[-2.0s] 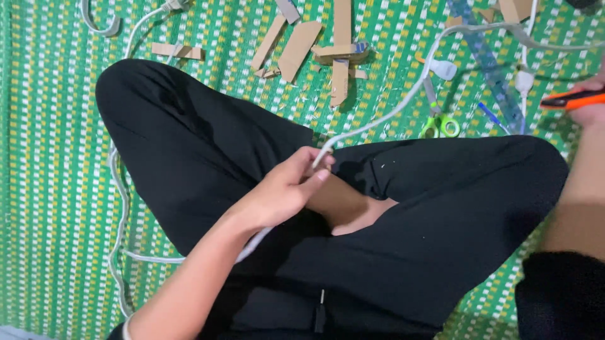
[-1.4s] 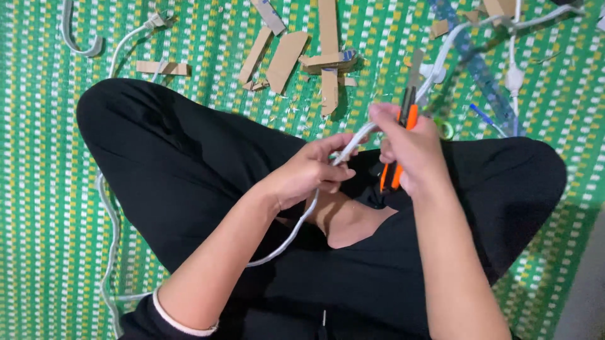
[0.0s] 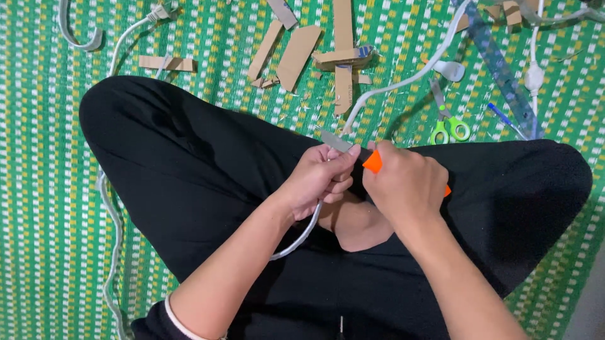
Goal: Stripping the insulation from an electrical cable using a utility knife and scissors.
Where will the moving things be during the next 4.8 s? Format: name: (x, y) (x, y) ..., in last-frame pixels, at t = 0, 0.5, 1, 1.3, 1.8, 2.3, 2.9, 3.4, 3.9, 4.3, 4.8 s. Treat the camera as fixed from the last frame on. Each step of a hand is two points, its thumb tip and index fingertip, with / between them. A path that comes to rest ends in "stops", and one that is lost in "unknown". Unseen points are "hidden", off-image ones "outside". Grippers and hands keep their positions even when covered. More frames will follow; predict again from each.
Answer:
left hand: (356, 147)/(329, 165) (360, 146)/(334, 163) (361, 145)/(337, 165) (364, 144)/(339, 170) (367, 141)/(337, 164) (361, 154)/(334, 164) (362, 151)/(333, 166) (366, 151)/(335, 171) (365, 149)/(334, 173) (360, 145)/(337, 173) (363, 142)/(332, 169)
right hand: (374, 160)/(389, 166) (381, 163)/(389, 166) (382, 170)/(390, 167) (377, 156)/(389, 165) (368, 157)/(383, 172) (375, 169)/(388, 177) (373, 173)/(385, 177) (375, 156)/(388, 174) (371, 154)/(386, 173) (368, 148)/(386, 167) (372, 162)/(385, 173)

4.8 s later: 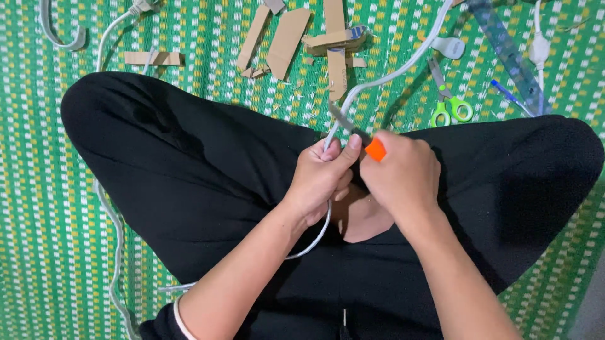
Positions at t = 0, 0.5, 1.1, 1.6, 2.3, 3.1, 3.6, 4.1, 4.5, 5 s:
orange and black utility knife: (377, 150) (399, 143) (408, 122) (391, 164) (388, 162) (391, 158) (392, 158) (389, 149) stops
light grey electrical cable: (337, 123) (348, 126) (352, 125) (350, 135) (349, 130) (354, 128) stops
left hand: (358, 132)/(327, 162) (327, 120)/(348, 148) (343, 125)/(355, 142) (373, 162)/(345, 166) (367, 146)/(345, 166) (377, 154)/(344, 172) (379, 152)/(346, 171) (375, 143)/(346, 162) (378, 148)/(350, 160) (370, 139)/(344, 157)
right hand: (368, 152)/(382, 163) (371, 133)/(378, 156) (377, 114)/(379, 117) (390, 170)/(406, 181) (388, 160)/(400, 166) (386, 142)/(402, 162) (391, 137)/(401, 158) (384, 147)/(400, 152) (390, 153)/(404, 159) (387, 150)/(400, 157)

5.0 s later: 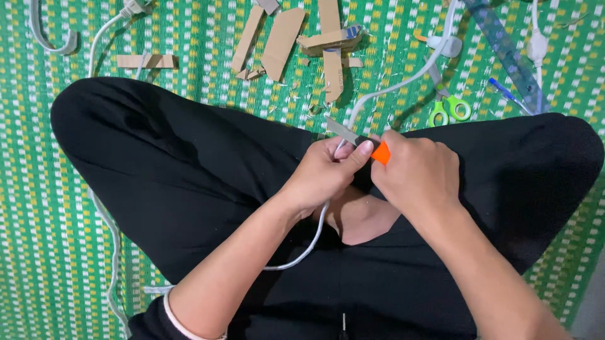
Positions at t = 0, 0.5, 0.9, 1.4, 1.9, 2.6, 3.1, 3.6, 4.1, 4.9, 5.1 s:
orange and black utility knife: (385, 154) (385, 152) (390, 151) (392, 152) (393, 147) (398, 154) (396, 147) (395, 150) (395, 139) (395, 150) (391, 150)
left hand: (367, 141)/(340, 160) (371, 143)/(345, 164) (375, 150)/(344, 169) (372, 153)/(342, 170) (374, 146)/(347, 171) (382, 151)/(350, 167) (379, 147)/(347, 170) (379, 149)/(348, 169) (379, 149)/(345, 175) (356, 132)/(356, 152) (365, 134)/(352, 153)
right hand: (384, 151)/(397, 158) (378, 142)/(394, 155) (388, 151)/(403, 159) (391, 153)/(403, 157) (391, 144)/(404, 147) (396, 147)/(411, 158) (396, 133)/(407, 149) (393, 145)/(405, 150) (393, 143)/(406, 145) (395, 149)/(411, 158) (388, 148)/(402, 156)

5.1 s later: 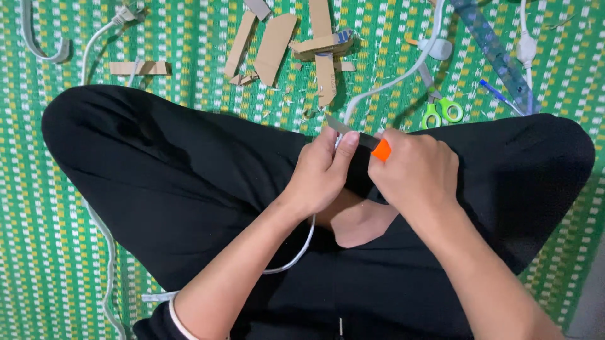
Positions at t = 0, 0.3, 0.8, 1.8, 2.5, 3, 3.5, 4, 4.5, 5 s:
orange and black utility knife: (385, 151) (385, 153) (389, 153) (394, 147) (394, 146) (392, 143) (392, 145) (389, 140) (407, 105) (389, 147)
left hand: (358, 135)/(346, 154) (355, 136)/(348, 150) (361, 135)/(345, 152) (352, 136)/(354, 138) (353, 137)/(353, 138) (352, 136)/(353, 141) (343, 136)/(348, 137) (347, 135)/(349, 143) (349, 138)/(351, 147) (342, 135)/(348, 139)
right hand: (381, 148)/(395, 157) (385, 147)/(395, 152) (390, 146)/(399, 143) (389, 144)/(408, 157) (392, 145)/(407, 155) (391, 142)/(400, 144) (386, 145)/(404, 150) (386, 141)/(399, 135) (407, 113)/(413, 119) (387, 150)/(401, 154)

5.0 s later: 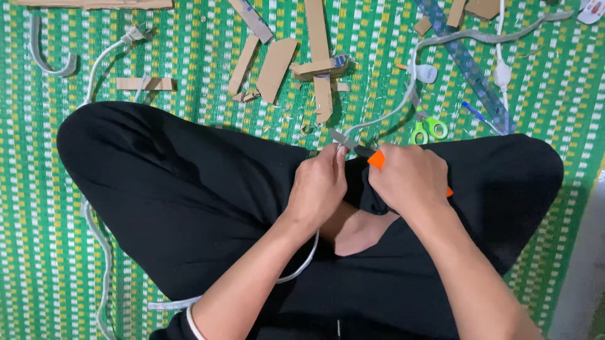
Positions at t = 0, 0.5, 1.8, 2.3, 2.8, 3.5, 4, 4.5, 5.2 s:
orange and black utility knife: (382, 161) (382, 160) (380, 163) (380, 161) (380, 156) (378, 159) (376, 161) (376, 161) (385, 146)
left hand: (340, 150)/(345, 153) (344, 151)/(344, 160) (340, 151)/(336, 165) (340, 149)/(339, 164) (343, 149)/(340, 157) (340, 148)/(340, 162) (340, 151)/(337, 165) (340, 152)/(335, 170) (344, 150)/(342, 158)
right hand: (380, 165)/(393, 168) (381, 164)/(391, 167) (380, 165)/(390, 169) (368, 160)/(389, 162) (378, 158)/(388, 157) (369, 162)/(384, 160) (373, 163)/(385, 163) (369, 163)/(384, 160) (380, 148)/(388, 153)

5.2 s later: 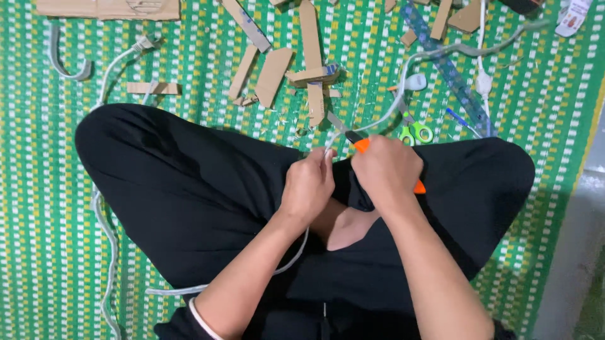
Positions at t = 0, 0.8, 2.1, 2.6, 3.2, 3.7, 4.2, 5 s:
orange and black utility knife: (370, 150) (422, 106) (387, 150) (357, 135) (373, 155) stops
light grey electrical cable: (332, 140) (363, 146) (336, 151) (341, 145) (339, 132) (341, 133) (340, 127) (342, 132)
left hand: (331, 154)/(331, 161) (330, 224)/(343, 217) (304, 178)/(320, 175) (342, 178)/(342, 187) (336, 147)/(338, 161) (357, 145)/(342, 164) (357, 146)/(339, 159) (364, 155)/(341, 170)
right hand: (364, 153)/(373, 157) (399, 71)/(408, 83) (358, 134)/(361, 162) (335, 140)/(343, 155) (368, 155)/(383, 168) (374, 154)/(382, 161) (372, 149)/(382, 155) (375, 156)/(382, 159)

